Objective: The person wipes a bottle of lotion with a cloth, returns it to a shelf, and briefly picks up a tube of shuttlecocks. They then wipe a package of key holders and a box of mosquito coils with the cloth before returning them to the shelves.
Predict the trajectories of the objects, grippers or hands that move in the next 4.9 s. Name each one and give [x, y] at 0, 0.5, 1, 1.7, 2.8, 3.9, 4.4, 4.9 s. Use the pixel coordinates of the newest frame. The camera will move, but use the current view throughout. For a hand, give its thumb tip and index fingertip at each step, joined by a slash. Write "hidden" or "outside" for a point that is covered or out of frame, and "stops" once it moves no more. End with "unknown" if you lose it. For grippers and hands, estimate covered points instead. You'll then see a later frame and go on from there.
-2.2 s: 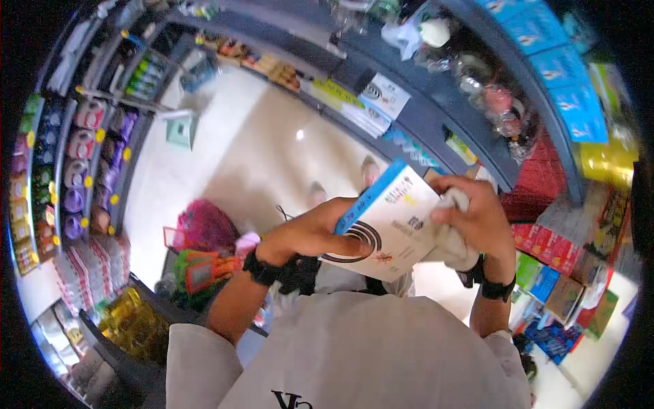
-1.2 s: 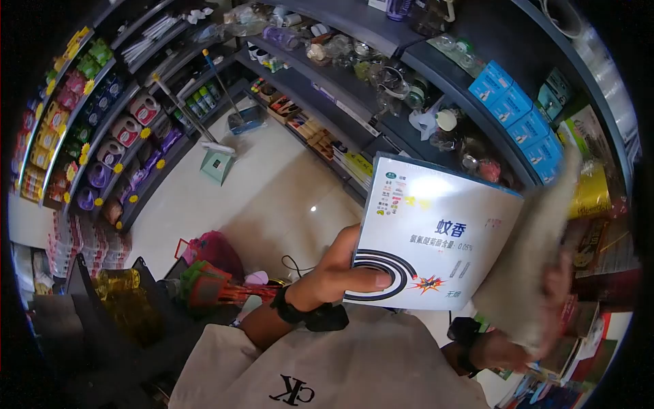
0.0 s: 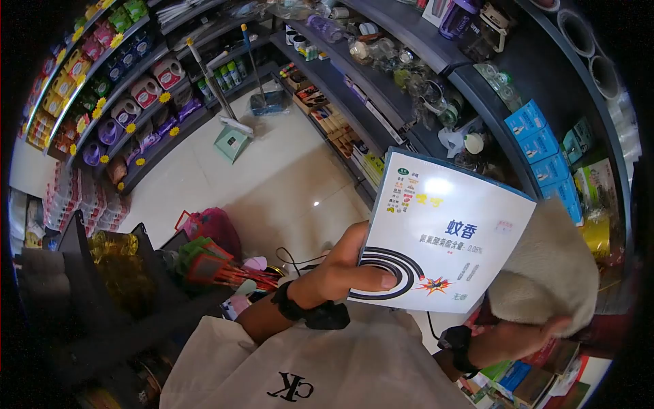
white and blue mosquito coil box: [439, 233] [444, 224] [464, 226] [474, 239] [474, 255] [471, 257] [458, 253] [453, 250]
off-white cleaning cloth: [547, 271] [483, 265] [483, 264] [500, 247] [526, 256] [491, 268] [483, 259] [472, 255]
left hand: [389, 278]/[405, 225] [402, 268]/[411, 219] [429, 265]/[435, 218] [429, 247]/[449, 230] [420, 240]/[442, 253] [417, 239]/[444, 248] [397, 232]/[422, 241] [391, 227]/[423, 231]
right hand: [560, 321]/[552, 298] [448, 293]/[485, 250] [454, 295]/[471, 255] [473, 286]/[487, 239] [510, 305]/[525, 251] [470, 320]/[477, 277] [464, 316]/[467, 271] [446, 315]/[441, 273]

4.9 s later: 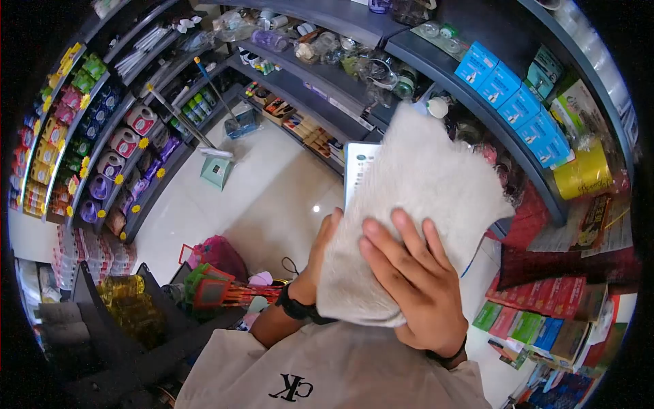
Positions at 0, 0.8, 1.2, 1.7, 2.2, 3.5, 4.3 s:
white and blue mosquito coil box: [409, 217] [392, 205] [395, 213] [398, 214] [408, 222] [401, 217] [390, 210]
off-white cleaning cloth: [412, 215] [430, 225] [404, 229] [452, 227] [452, 220] [424, 205] [411, 202]
left hand: [332, 208]/[370, 205] [304, 198]/[348, 196] [310, 204]/[356, 198] [305, 213]/[350, 213] [322, 222]/[371, 229] [348, 231]/[387, 219] [334, 226]/[375, 211]
right hand: [402, 288]/[374, 242] [433, 297]/[409, 251] [405, 306]/[372, 270] [436, 286]/[443, 234] [435, 272]/[449, 216] [374, 295]/[409, 209] [361, 296]/[386, 218]

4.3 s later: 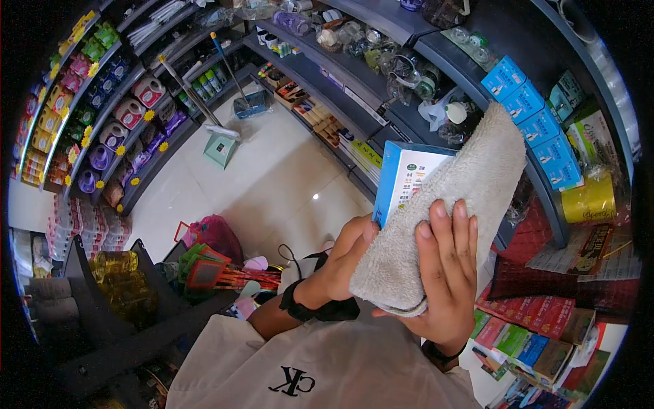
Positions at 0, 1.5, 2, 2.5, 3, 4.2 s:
white and blue mosquito coil box: [421, 217] [430, 234] [473, 215] [447, 211] [413, 201] [400, 223]
off-white cleaning cloth: [445, 213] [465, 245] [531, 233] [507, 230] [505, 226] [440, 180]
left hand: [362, 228]/[404, 216] [369, 259]/[392, 236] [414, 223]/[410, 205] [420, 225]/[416, 198] [368, 233]/[402, 194] [404, 239]/[404, 200]
right hand: [380, 302]/[420, 226] [419, 292]/[424, 264] [470, 274]/[500, 239] [484, 266]/[481, 222] [516, 252]/[517, 221] [427, 229]/[426, 174]

